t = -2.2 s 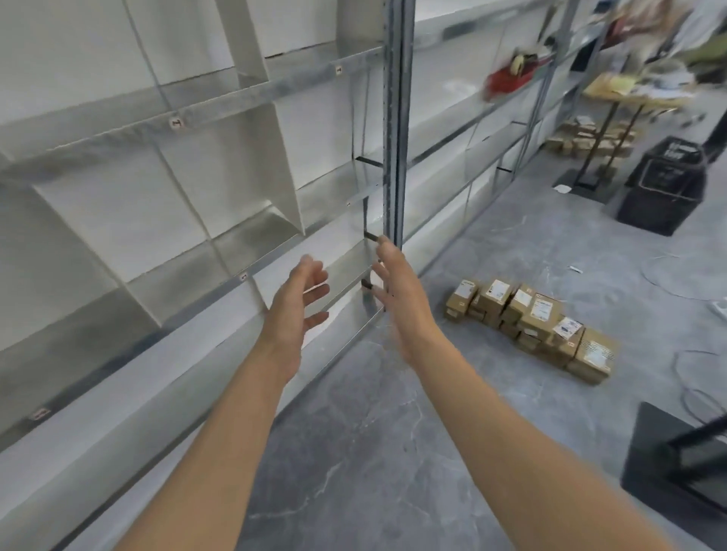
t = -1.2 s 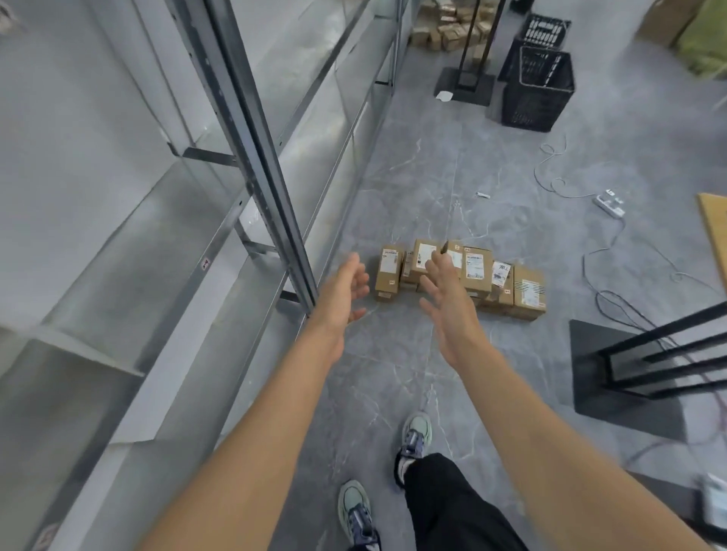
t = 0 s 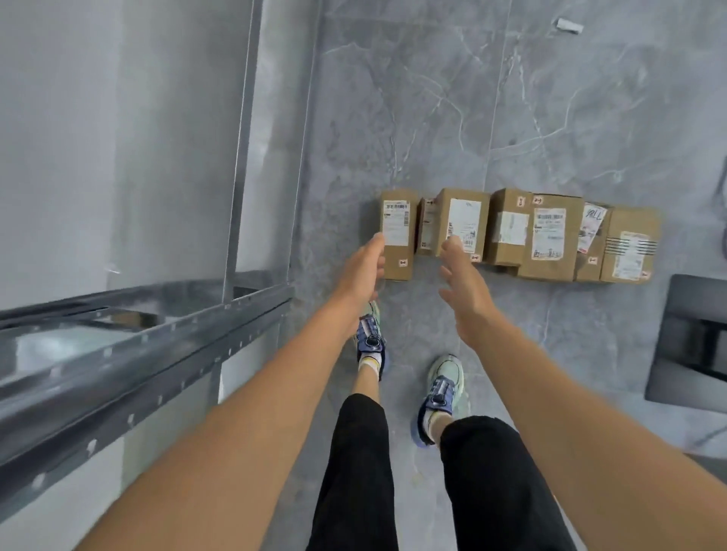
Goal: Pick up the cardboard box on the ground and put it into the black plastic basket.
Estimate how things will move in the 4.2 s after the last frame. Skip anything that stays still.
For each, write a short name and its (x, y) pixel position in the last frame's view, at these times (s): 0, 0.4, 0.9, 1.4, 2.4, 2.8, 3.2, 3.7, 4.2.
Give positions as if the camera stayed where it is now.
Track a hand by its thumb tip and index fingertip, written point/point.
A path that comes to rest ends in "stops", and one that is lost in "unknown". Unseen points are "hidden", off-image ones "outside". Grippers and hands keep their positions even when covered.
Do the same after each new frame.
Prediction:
long narrow cardboard box: (398, 233) (398, 233) (399, 230) (395, 231) outside hidden hidden hidden hidden
left hand: (381, 236)/(389, 247) (379, 214)/(381, 227) (383, 215)/(387, 221) (377, 215)/(390, 224) unknown
right hand: (452, 235)/(449, 240) (422, 213)/(417, 221) (416, 218)/(409, 223) (404, 213)/(404, 223) unknown

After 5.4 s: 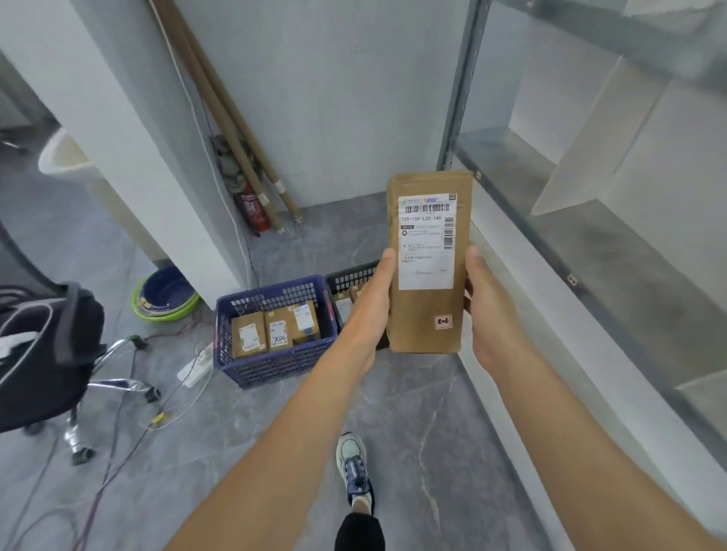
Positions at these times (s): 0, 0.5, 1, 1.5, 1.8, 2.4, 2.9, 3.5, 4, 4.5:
long narrow cardboard box: (427, 261) (384, 197) (397, 199) (393, 240) (390, 265) (384, 288) (383, 292) (383, 288) stops
left hand: (394, 251)/(424, 258) (362, 192)/(379, 201) (382, 193)/(395, 201) (381, 232)/(387, 248) (380, 263)/(386, 272) (381, 281)/(377, 294) (385, 291)/(382, 296) (387, 283)/(383, 293) (372, 216)/(371, 230) (382, 122)/(389, 134)
right hand: (472, 247)/(443, 246) (413, 189)/(397, 195) (416, 194)/(403, 206) (405, 234)/(397, 243) (401, 261)/(395, 267) (392, 282)/(387, 289) (387, 281)/(388, 296) (388, 278)/(386, 293) (393, 217)/(392, 226) (410, 117)/(409, 125)

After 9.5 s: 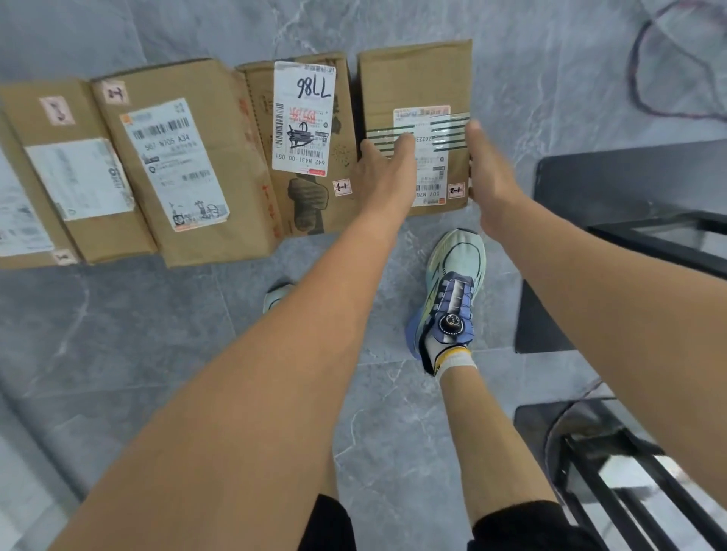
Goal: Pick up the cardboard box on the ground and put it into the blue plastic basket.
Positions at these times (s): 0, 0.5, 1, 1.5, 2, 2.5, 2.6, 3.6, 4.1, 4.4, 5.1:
flat cardboard box with green-striped tape: (417, 127) (447, 98) hidden hidden hidden hidden hidden hidden outside outside outside
left hand: (409, 128)/(374, 140) (412, 103)/(386, 116) unknown
right hand: (474, 122)/(438, 144) (518, 83)/(462, 106) unknown

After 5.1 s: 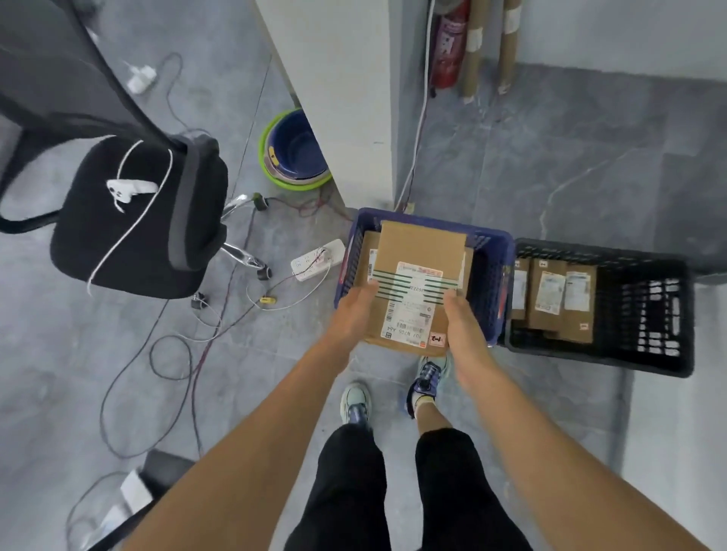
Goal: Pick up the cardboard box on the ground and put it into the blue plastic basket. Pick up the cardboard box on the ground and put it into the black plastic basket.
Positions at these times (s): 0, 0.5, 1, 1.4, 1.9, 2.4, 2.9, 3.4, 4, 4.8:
flat cardboard box with green-striped tape: (415, 286) (389, 261) (384, 248) (382, 251) (385, 256) (385, 256) hidden hidden hidden hidden
left hand: (377, 281)/(381, 288) (366, 248)/(368, 265) (369, 247)/(365, 253) (378, 257)/(371, 252) (396, 218)/(392, 216) outside/(612, 40) unknown
right hand: (449, 290)/(438, 287) (406, 251)/(408, 261) (396, 242)/(400, 248) (395, 243)/(399, 253) (440, 214)/(438, 222) outside unknown

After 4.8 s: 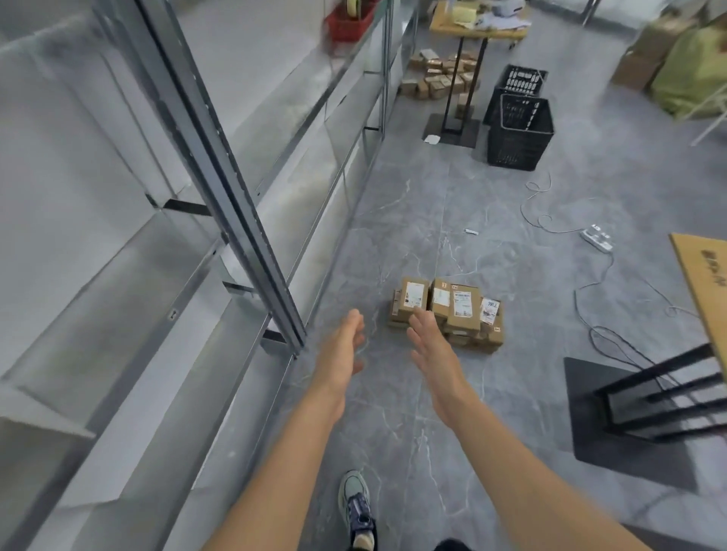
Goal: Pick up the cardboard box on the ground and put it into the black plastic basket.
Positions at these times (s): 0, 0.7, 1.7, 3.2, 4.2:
short thick cardboard box with white label: (413, 298) (413, 298) (414, 297) (358, 144) outside
left hand: (354, 311)/(364, 314) (395, 241)/(392, 256) (403, 277)/(408, 282) (348, 127)/(350, 132) outside
right hand: (422, 312)/(411, 304) (443, 236)/(437, 251) (427, 272)/(417, 273) (386, 104)/(366, 117) outside

